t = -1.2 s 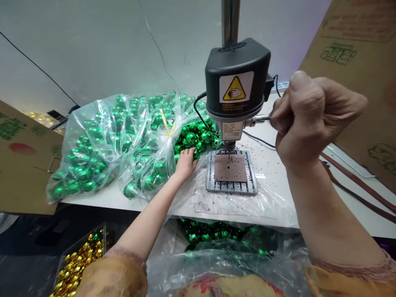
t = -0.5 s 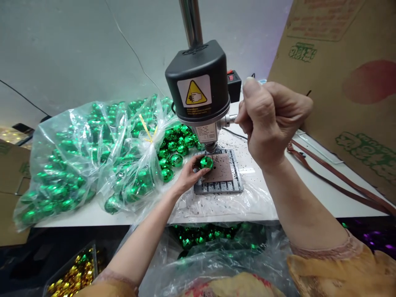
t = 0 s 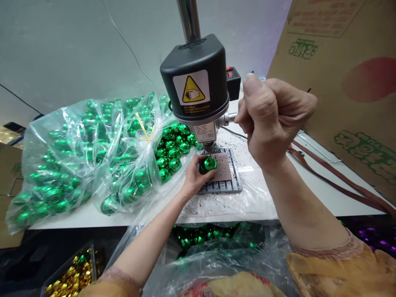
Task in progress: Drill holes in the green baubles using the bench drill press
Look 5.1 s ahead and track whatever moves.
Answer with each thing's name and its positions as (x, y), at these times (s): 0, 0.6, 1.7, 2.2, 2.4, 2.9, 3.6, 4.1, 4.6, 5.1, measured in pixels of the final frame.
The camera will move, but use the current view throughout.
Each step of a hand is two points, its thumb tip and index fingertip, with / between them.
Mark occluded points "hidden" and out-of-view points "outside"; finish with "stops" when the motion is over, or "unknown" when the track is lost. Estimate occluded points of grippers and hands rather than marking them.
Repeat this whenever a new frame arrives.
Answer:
drill press feed lever: (233, 118) (231, 121) (234, 129) (227, 120) (224, 122) (227, 120) (229, 118) (230, 118) (231, 121) (233, 125)
shiny green bauble: (210, 164) (213, 164) (214, 164) (208, 201) (194, 254) hidden hidden hidden hidden hidden
shiny green bauble: (175, 164) (175, 164) (175, 164) (175, 164) (175, 164) (172, 163) (203, 158) (210, 162) stops
left hand: (215, 169)/(209, 157) (219, 169)/(211, 156) (219, 170)/(211, 157) (215, 211)/(214, 193) (200, 237)/(204, 221) (183, 163)/(181, 159) (205, 160)/(200, 149) (216, 167)/(209, 153) (219, 170)/(212, 156) (219, 170)/(211, 156)
right hand: (248, 76)/(241, 122) (243, 95)/(243, 137) (236, 144)/(245, 164) (239, 63)/(239, 115) (245, 66)/(238, 115) (248, 66)/(236, 114) (248, 68)/(240, 116) (251, 68)/(239, 116) (242, 93)/(242, 136) (245, 121)/(244, 153)

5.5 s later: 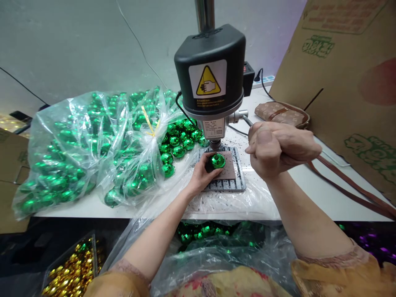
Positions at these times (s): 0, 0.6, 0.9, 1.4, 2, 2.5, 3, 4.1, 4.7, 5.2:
drill press feed lever: (248, 122) (244, 117) (245, 116) (244, 117) (245, 117) (249, 114) (249, 114) (247, 122) (244, 113) (243, 113)
shiny green bauble: (218, 162) (217, 162) (205, 227) hidden hidden hidden hidden hidden hidden hidden
shiny green bauble: (178, 151) (178, 151) (178, 151) (176, 152) (192, 164) (212, 160) (218, 161) (217, 162) (215, 162) (194, 240)
left hand: (223, 169)/(216, 154) (222, 167)/(214, 154) (210, 235)/(211, 212) (184, 154)/(183, 147) (197, 161)/(194, 151) (215, 165)/(210, 149) (223, 165)/(217, 152) (223, 167)/(216, 154) (222, 167)/(213, 156) (196, 186)/(198, 184)
right hand: (256, 129)/(256, 155) (266, 81)/(255, 128) (265, 60)/(256, 113) (269, 68)/(253, 116) (269, 71)/(254, 121) (271, 73)/(254, 122) (268, 74)/(255, 124) (257, 125)/(256, 153) (262, 64)/(254, 117) (272, 48)/(251, 105)

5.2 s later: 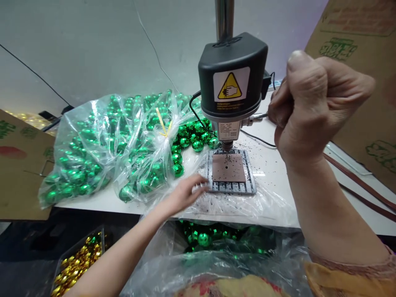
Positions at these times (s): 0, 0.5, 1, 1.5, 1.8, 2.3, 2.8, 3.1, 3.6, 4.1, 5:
drill press feed lever: (262, 116) (261, 115) (267, 115) (267, 115) (266, 120) (265, 122) (264, 126) (264, 119) (261, 120) (263, 118) (273, 115)
shiny green bauble: (197, 146) (197, 144) (220, 160) (228, 162) (229, 163) (229, 163) (229, 163) (228, 163) (199, 247) hidden hidden
shiny green bauble: (178, 170) (178, 170) (178, 170) (178, 170) (178, 170) (178, 170) (178, 170) (178, 170) (178, 170) (195, 167) (224, 161)
left hand: (206, 187)/(208, 184) (203, 144)/(200, 138) (223, 164)/(217, 153) (233, 170)/(226, 155) (232, 170)/(226, 155) (233, 170)/(226, 155) (233, 170)/(225, 156) (232, 169)/(225, 156) (200, 210)/(204, 202) (199, 173)/(196, 159) (228, 167)/(226, 152)
right hand: (296, 56)/(271, 108) (291, 61)/(272, 109) (296, 52)/(276, 113) (292, 65)/(277, 117) (285, 104)/(273, 143) (282, 127)/(276, 156) (267, 139)/(275, 160) (291, 81)/(272, 126) (293, 61)/(273, 112) (293, 61)/(272, 116) (304, 61)/(276, 115)

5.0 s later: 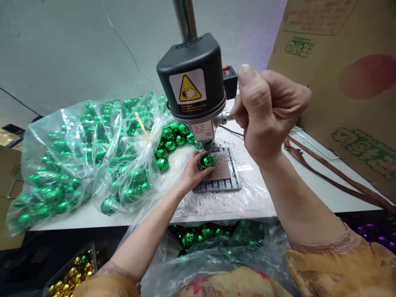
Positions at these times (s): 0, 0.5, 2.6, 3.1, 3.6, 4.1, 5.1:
drill press feed lever: (230, 116) (228, 116) (222, 119) (223, 119) (228, 116) (228, 116) (230, 121)
shiny green bauble: (209, 161) (212, 163) (181, 254) hidden hidden hidden hidden
shiny green bauble: (163, 163) (163, 163) (163, 163) (173, 162) (203, 162) (208, 162) (211, 162)
left hand: (213, 166)/(210, 151) (219, 168)/(211, 155) (193, 229)/(192, 217) (181, 166)/(176, 154) (205, 164)/(203, 153) (214, 167)/(208, 154) (218, 167)/(211, 155)
right hand: (242, 64)/(236, 115) (240, 63)/(236, 115) (238, 68)/(232, 115) (241, 75)/(233, 120) (242, 72)/(236, 119) (242, 71)/(236, 120) (240, 115)/(241, 148)

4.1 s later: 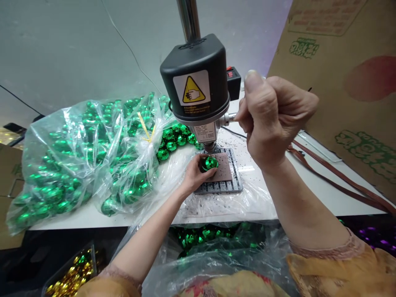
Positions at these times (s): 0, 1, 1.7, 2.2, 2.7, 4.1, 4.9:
drill press feed lever: (233, 118) (234, 123) (236, 126) (227, 125) (224, 128) (225, 123) (228, 123)
shiny green bauble: hidden hidden hidden hidden hidden (192, 163) (211, 161)
left hand: (215, 168)/(209, 155) (219, 168)/(212, 156) (219, 168)/(212, 156) (217, 170)/(209, 159) (177, 263)/(184, 243) (188, 158)/(192, 150) (215, 167)/(208, 152)
right hand: (250, 73)/(241, 122) (245, 117)/(245, 151) (242, 135)/(247, 157) (242, 72)/(238, 120) (248, 69)/(239, 118) (246, 72)/(236, 119) (251, 71)/(241, 120)

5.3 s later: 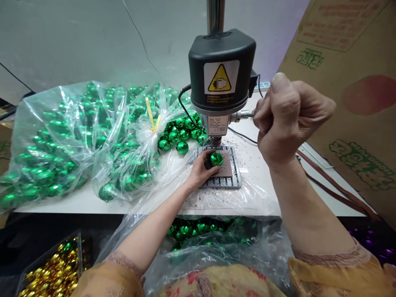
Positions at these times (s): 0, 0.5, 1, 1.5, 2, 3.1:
shiny green bauble: (215, 159) (216, 159) (216, 159) (216, 159) (190, 227) hidden
shiny green bauble: (182, 148) (182, 148) (182, 148) (182, 148) (182, 148) (210, 154)
left hand: (220, 165)/(215, 151) (220, 165)/(215, 151) (221, 165)/(215, 151) (221, 165)/(214, 151) (190, 244)/(194, 226) (208, 154)/(205, 146)
right hand: (276, 73)/(262, 121) (269, 103)/(262, 139) (263, 125)/(258, 151) (271, 96)/(259, 131) (279, 55)/(262, 104) (285, 55)/(256, 103)

